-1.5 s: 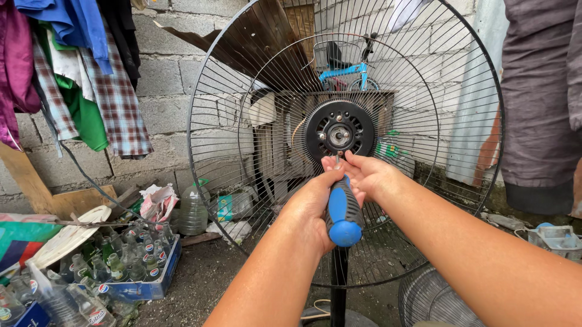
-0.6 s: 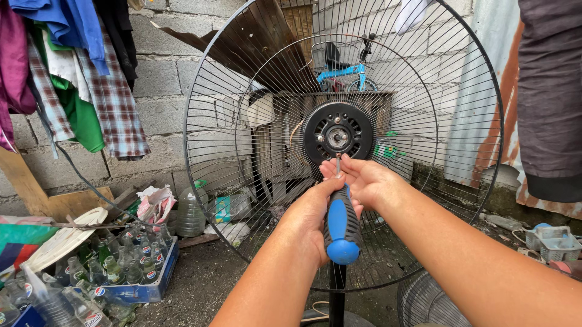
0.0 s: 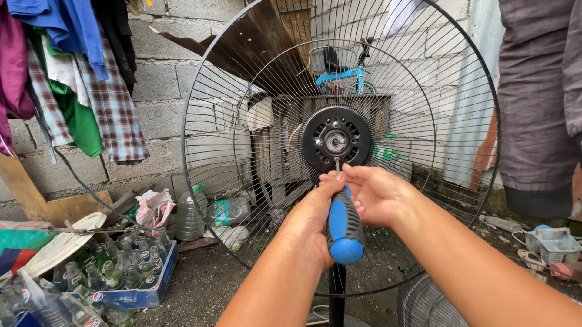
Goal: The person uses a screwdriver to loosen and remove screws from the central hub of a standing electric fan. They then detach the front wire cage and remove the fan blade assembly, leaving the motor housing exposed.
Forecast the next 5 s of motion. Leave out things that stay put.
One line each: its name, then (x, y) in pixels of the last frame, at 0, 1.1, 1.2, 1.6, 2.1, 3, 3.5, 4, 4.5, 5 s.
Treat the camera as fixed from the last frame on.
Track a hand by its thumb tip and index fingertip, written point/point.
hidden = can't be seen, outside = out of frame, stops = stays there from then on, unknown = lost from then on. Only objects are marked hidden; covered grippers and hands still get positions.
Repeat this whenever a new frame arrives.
blue and black screwdriver: (344, 219) (360, 204) (356, 204) (355, 208) (345, 212) (344, 222) (337, 225) (354, 233) (383, 252) (418, 267)
small metal screw: (336, 159) (336, 159) (336, 159) (336, 159) (336, 159) (337, 154) (330, 161) (347, 165) (391, 172) (437, 185)
left hand: (339, 176)/(346, 182) (340, 166)/(358, 174) (331, 172)/(355, 174) (337, 173)/(353, 184) (316, 175)/(338, 182) (328, 183)/(345, 192) (322, 189)/(341, 202) (341, 193)/(361, 210) (378, 210)/(394, 232) (424, 228)/(433, 255)
right hand: (344, 166)/(330, 174) (346, 170)/(333, 171) (345, 174)/(328, 171) (335, 165)/(326, 172) (343, 158)/(325, 167) (342, 157)/(335, 161) (333, 161)/(338, 167) (352, 165)/(346, 171) (394, 174)/(389, 176) (442, 187)/(434, 189)

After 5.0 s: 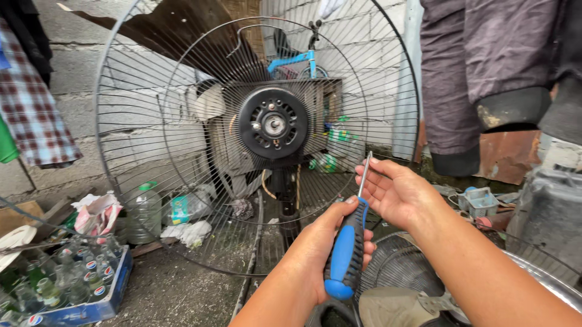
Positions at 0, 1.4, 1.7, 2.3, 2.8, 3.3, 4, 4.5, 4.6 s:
blue and black screwdriver: (349, 236) outside outside outside outside (419, 316) (352, 241) (285, 207) (279, 201)
small metal screw: (370, 159) (454, 290) (459, 297) (464, 306) (464, 309) hidden hidden hidden hidden
left hand: (352, 199)/(363, 223) outside outside outside outside (426, 312)/(415, 324) (356, 223)/(354, 225) (278, 167)/(273, 191) (273, 161)/(267, 187)
right hand: (374, 160)/(368, 163) (459, 298)/(454, 297) (462, 304)/(461, 304) (467, 308)/(469, 314) (468, 310)/(470, 316) (454, 290)/(441, 297) (368, 214)/(352, 227) (283, 191)/(268, 199) (278, 182)/(267, 201)

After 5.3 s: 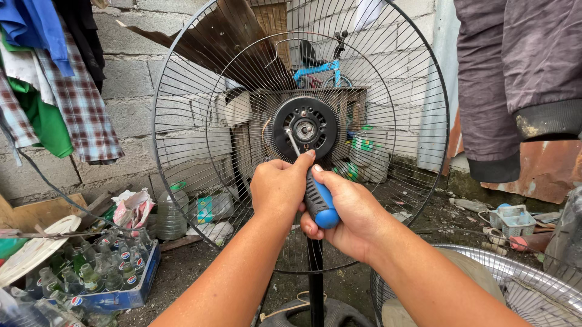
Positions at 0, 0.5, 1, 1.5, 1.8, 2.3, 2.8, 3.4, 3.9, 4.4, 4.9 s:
blue and black screwdriver: (315, 189) (314, 189) (314, 188) (308, 170) (307, 161) (291, 145) (291, 139) (284, 148) (307, 146) (331, 145) (350, 146)
left hand: (311, 153)/(303, 179) (311, 153)/(304, 179) (310, 151)/(303, 179) (299, 136)/(298, 163) (291, 132)/(304, 155) (285, 122)/(286, 143) (282, 117)/(286, 135) (279, 134)/(296, 149) (265, 173)/(243, 152) (286, 169)/(253, 135) (293, 170)/(257, 144)
right hand: (318, 167)/(302, 190) (317, 166)/(302, 190) (318, 164)/(302, 185) (321, 146)/(297, 168) (325, 124)/(290, 162) (314, 141)/(278, 146) (305, 118)/(287, 134) (283, 121)/(281, 142) (310, 123)/(305, 145) (341, 125)/(335, 146) (365, 126)/(332, 155)

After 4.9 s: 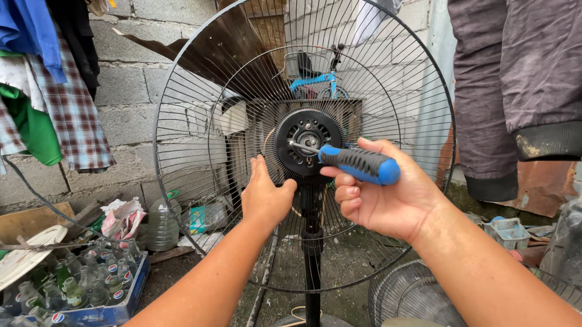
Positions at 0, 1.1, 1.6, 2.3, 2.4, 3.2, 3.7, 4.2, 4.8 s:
blue and black screwdriver: (347, 161) (302, 146) (292, 148) (287, 165) (285, 164) (286, 181) (288, 167) (289, 165) (284, 176)
left hand: (289, 182)/(253, 155) (290, 124)/(295, 134) (289, 133)/(300, 138) (292, 126)/(288, 162) (287, 133)/(289, 167) (284, 138)/(289, 173) (283, 151)/(299, 159) (284, 136)/(290, 151) (285, 143)/(290, 168)
right hand: (363, 141)/(330, 169) (316, 139)/(277, 130) (306, 130)/(277, 141) (304, 139)/(265, 164) (304, 152)/(265, 159) (277, 149)/(274, 180) (296, 136)/(279, 163) (308, 153)/(274, 166) (286, 135)/(271, 176)

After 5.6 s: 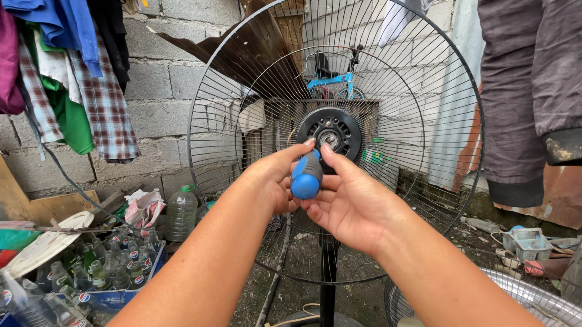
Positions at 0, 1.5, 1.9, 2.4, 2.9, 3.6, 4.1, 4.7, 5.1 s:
blue and black screwdriver: (307, 174) (315, 173) (306, 176) (317, 182) (314, 165) (312, 173) (327, 181) (322, 177) (336, 200)
left hand: (310, 140)/(311, 167) (304, 152)/(321, 161) (305, 145)/(313, 159) (307, 146)/(311, 167) (311, 139)/(314, 165) (309, 143)/(317, 166) (310, 149)/(324, 165) (315, 150)/(325, 162) (313, 146)/(306, 141)
right hand: (329, 147)/(302, 172) (327, 144)/(312, 180) (325, 158)/(308, 185) (319, 150)/(309, 183) (332, 154)/(307, 169) (331, 150)/(304, 176) (324, 153)/(314, 184) (334, 157)/(323, 184) (332, 190)/(336, 211)

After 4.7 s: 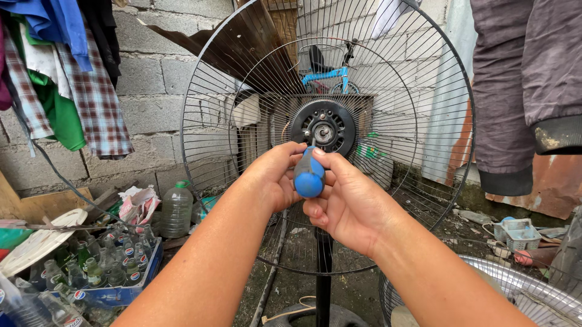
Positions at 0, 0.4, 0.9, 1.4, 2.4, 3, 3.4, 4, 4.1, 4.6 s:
blue and black screwdriver: (309, 171) (323, 193) (331, 194) (329, 194) (330, 195) (331, 193) (330, 194) (329, 198) (328, 197) (321, 196)
left hand: (303, 144)/(314, 156) (302, 140)/(295, 134) (307, 135)/(301, 131) (310, 133)/(301, 136) (309, 131)/(301, 141) (316, 134)/(298, 132) (316, 131)/(297, 131) (312, 131)/(300, 139) (318, 134)/(297, 134) (307, 132)/(298, 137)
right hand: (320, 150)/(309, 177) (319, 184)/(323, 205) (322, 190)/(326, 204) (321, 188)/(324, 202) (322, 190)/(327, 203) (323, 186)/(328, 203) (323, 189)/(326, 204) (318, 189)/(324, 207) (318, 189)/(323, 206) (311, 192)/(318, 209)

